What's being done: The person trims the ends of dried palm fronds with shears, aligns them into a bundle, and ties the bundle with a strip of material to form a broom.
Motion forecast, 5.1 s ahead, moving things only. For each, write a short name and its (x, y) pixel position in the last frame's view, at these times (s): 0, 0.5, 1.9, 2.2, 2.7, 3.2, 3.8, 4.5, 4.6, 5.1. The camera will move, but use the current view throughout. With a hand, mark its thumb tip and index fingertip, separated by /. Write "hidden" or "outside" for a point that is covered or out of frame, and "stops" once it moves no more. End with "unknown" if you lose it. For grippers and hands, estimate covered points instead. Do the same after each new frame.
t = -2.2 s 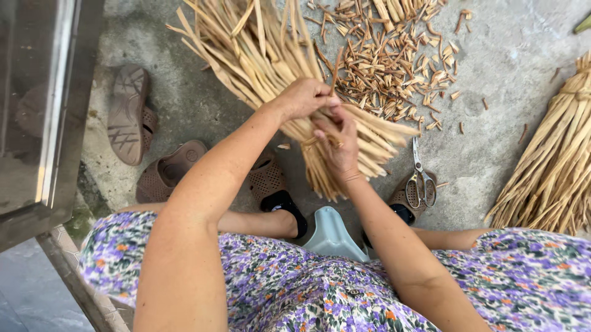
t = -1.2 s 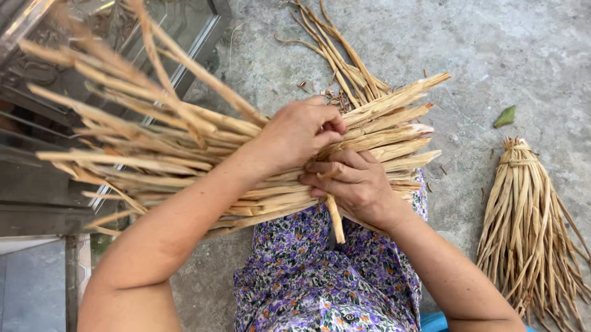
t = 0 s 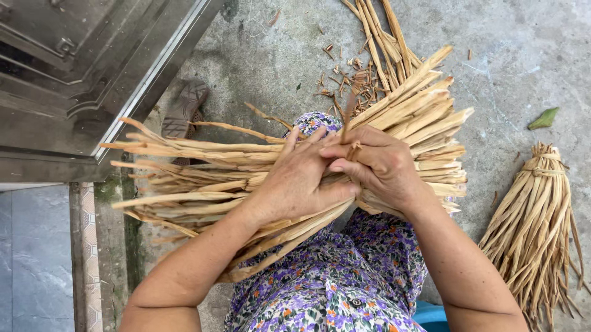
bundle of dried palm fronds: (305, 175) (316, 162) (308, 166) (302, 166) (306, 164) (309, 160) (310, 163) (309, 169) stops
thin dried frond tying strip: (349, 143) (330, 124) hidden (333, 168) (336, 169) (332, 166) (334, 169) (341, 175) stops
left hand: (352, 194)/(344, 149) (342, 159)/(340, 144) (327, 158)/(329, 144) (329, 153)/(331, 148) (331, 153)/(334, 147) (330, 152)/(324, 131) (332, 156)/(327, 148) (335, 164)/(330, 156) (339, 162)/(331, 150) (324, 163)/(324, 156)
right hand: (332, 168)/(327, 151) (322, 149)/(316, 144) (326, 171)/(297, 148) (333, 151)/(330, 138) (332, 155)/(332, 165) (343, 154)/(358, 150) (328, 142)/(337, 129) (332, 160)/(337, 153) (334, 153)/(339, 146) (340, 158)/(352, 155)

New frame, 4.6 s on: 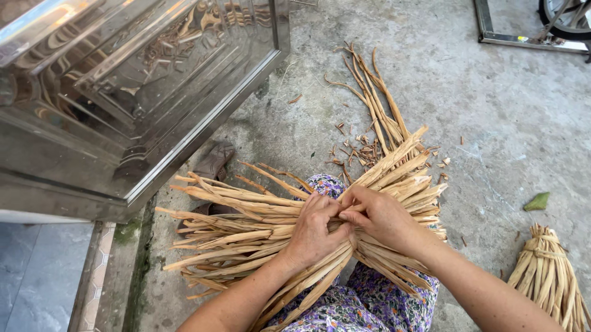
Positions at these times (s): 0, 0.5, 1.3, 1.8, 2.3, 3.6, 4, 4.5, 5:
bundle of dried palm fronds: (319, 231) (321, 232) (315, 235) (315, 238) (314, 241) (318, 177) (396, 81) (393, 190) (367, 224)
thin dried frond tying strip: (352, 238) (350, 242) (345, 241) (341, 249) (329, 243) hidden hidden hidden hidden
left hand: (349, 225)/(342, 213) (335, 224)/(335, 217) (334, 227)/(332, 219) (333, 238)/(323, 230) (318, 230)/(308, 223) (333, 200)/(352, 135) (411, 74)/(419, 17) (368, 231)/(389, 145) (361, 267)/(353, 164)
right hand: (344, 216)/(349, 210) (349, 221)/(361, 219) (341, 224)/(343, 223) (336, 230)/(339, 214) (361, 331)/(358, 324) (355, 196)/(339, 173) (462, 105)/(463, 54) (417, 255)/(448, 155) (377, 303)/(392, 181)

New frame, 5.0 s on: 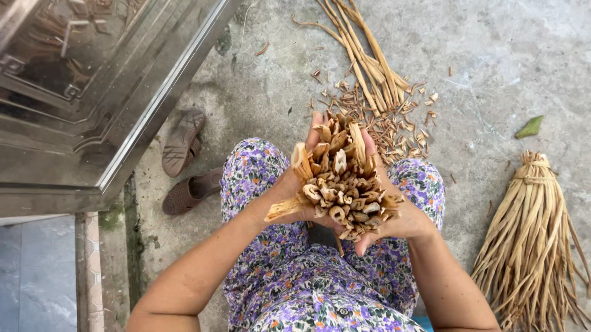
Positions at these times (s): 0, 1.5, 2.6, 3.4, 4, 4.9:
bundle of dried palm fronds: (342, 180) (339, 208) (335, 217) (378, 231) (349, 234) (358, 224)
left hand: (337, 224)/(324, 117) (347, 243)/(337, 164) (349, 237)/(357, 178) (378, 249)/(376, 214) (360, 237)/(369, 198) (336, 264)/(339, 170)
right hand: (356, 255)/(366, 130) (327, 232)/(340, 179) (323, 224)/(325, 194) (359, 219)/(366, 219) (344, 205)/(349, 215) (375, 266)/(396, 181)

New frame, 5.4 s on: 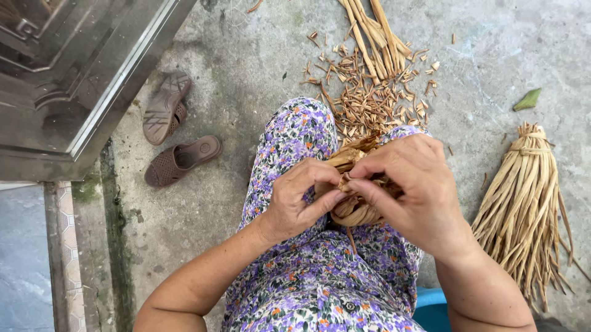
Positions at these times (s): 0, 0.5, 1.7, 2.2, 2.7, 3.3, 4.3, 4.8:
bundle of dried palm fronds: (360, 189) (368, 184) (388, 179) (387, 182) (373, 187) (385, 183) (382, 183) (376, 187)
long dried frond tying strip: hidden (358, 163) hidden (417, 156) (379, 158) (379, 151) (369, 152) (398, 141)
left hand: (343, 194)/(336, 180) (376, 214)/(361, 132) (375, 206)/(359, 126) (358, 234)/(365, 125) (379, 213)/(366, 139) (370, 223)/(397, 151) (388, 201)/(391, 161) (371, 215)/(378, 157)
right hand: (354, 183)/(362, 170) (362, 169)/(371, 161) unknown

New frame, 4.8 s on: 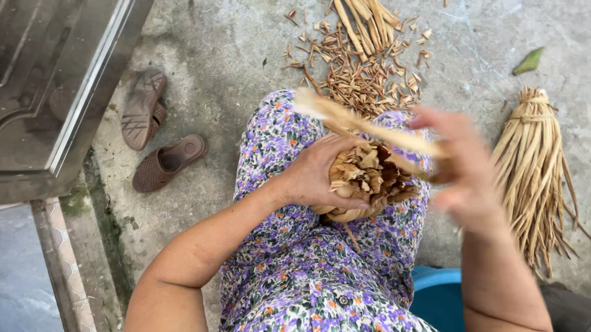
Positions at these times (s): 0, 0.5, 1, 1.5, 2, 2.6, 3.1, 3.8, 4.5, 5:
bundle of dried palm fronds: (365, 178) (368, 181) (368, 183) (364, 184) (363, 170) (367, 174) (363, 168) (368, 170) (395, 166) (401, 151)
long dried frond tying strip: (379, 134) (343, 111) (329, 159) (323, 160) (324, 170) (330, 180) (328, 187) (330, 178) (360, 149) (360, 124)
left hand: (361, 208)/(365, 147) (359, 211)/(362, 143) (356, 218)/(343, 144) (327, 219)/(316, 185) (330, 213)/(319, 194) (347, 214)/(339, 200) (323, 239)/(324, 209) (312, 176)/(323, 181) (341, 168)/(346, 190) (338, 137)/(347, 161)
right hand: (442, 194)/(433, 111) (374, 124)/(371, 112) (359, 139)/(352, 128) (398, 261)/(394, 239) (348, 228)/(344, 210) (341, 243)/(343, 227) (339, 219)/(340, 210) (358, 228)/(361, 230) (402, 209)/(405, 202) (401, 197)/(392, 189)

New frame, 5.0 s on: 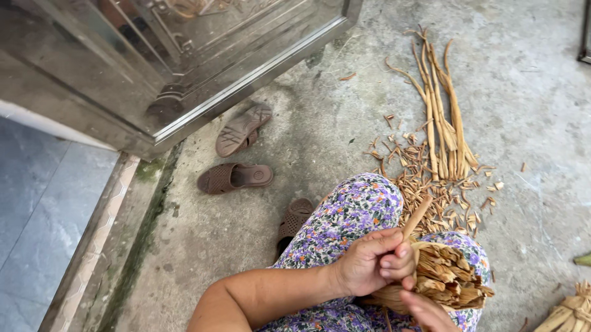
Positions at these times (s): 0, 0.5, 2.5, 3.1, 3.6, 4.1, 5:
bundle of dried palm fronds: (443, 277) (445, 278) (442, 299) (386, 327) (389, 331) (366, 330) (363, 331)
long dried frond tying strip: (413, 231) (424, 233) (448, 263) (384, 308) (384, 297) (372, 293) (360, 303)
left hand: (397, 232)/(396, 257) (409, 236)/(402, 260) (417, 273)/(424, 296) (343, 323)/outside (389, 236)/(393, 257) (417, 266)/(412, 283) (406, 327)/(392, 329)
right hand: (418, 323)/(413, 310) (406, 324)/(397, 307) unknown

